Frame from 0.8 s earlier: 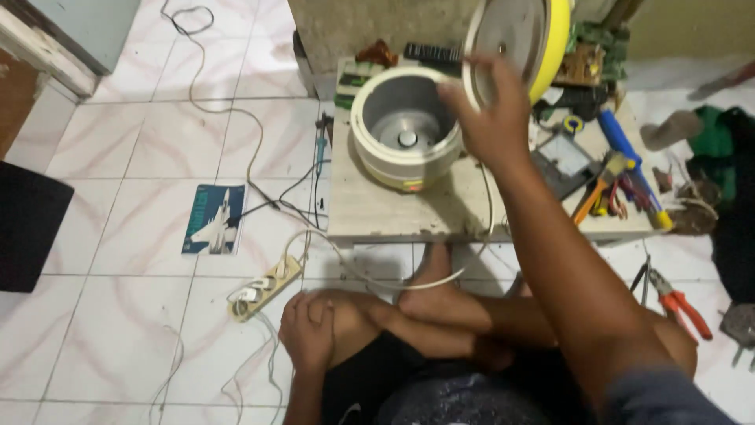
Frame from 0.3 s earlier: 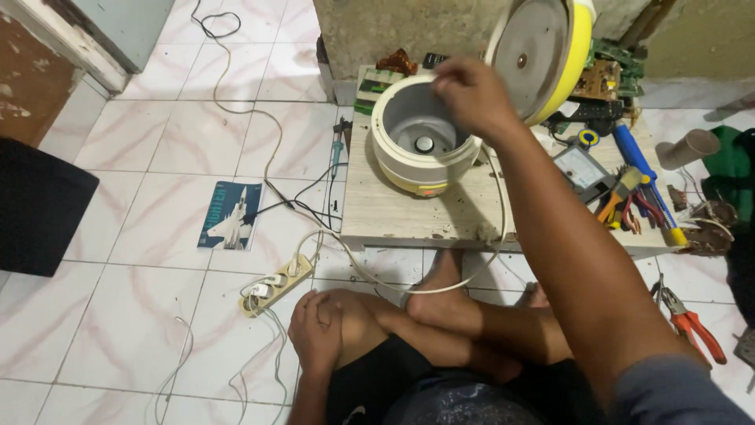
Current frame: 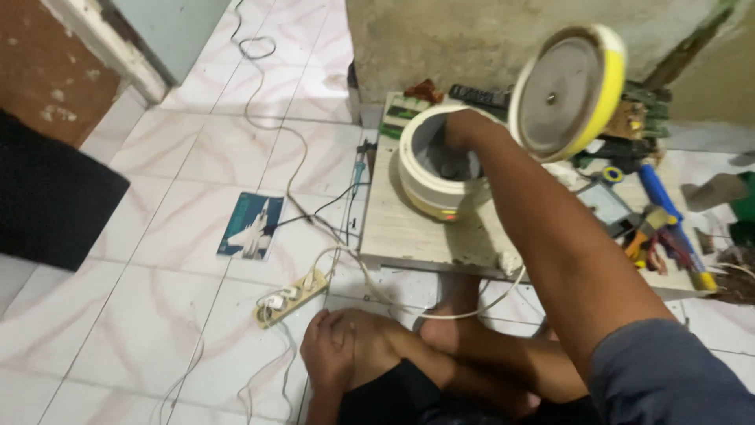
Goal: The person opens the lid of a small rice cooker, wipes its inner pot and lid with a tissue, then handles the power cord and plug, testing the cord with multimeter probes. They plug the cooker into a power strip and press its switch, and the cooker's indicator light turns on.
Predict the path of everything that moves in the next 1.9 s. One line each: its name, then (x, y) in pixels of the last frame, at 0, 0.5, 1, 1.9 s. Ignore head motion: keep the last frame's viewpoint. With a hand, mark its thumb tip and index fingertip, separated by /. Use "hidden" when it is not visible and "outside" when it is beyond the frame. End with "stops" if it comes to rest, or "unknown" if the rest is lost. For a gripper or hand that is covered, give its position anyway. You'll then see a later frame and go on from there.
left hand: (352, 332)/(339, 317) (349, 333)/(338, 319) (404, 185)/(392, 169) (417, 147)/(397, 151)
right hand: (454, 148)/(455, 141) (463, 146)/(459, 141) (500, 171)/(494, 162) (508, 156)/(503, 157)

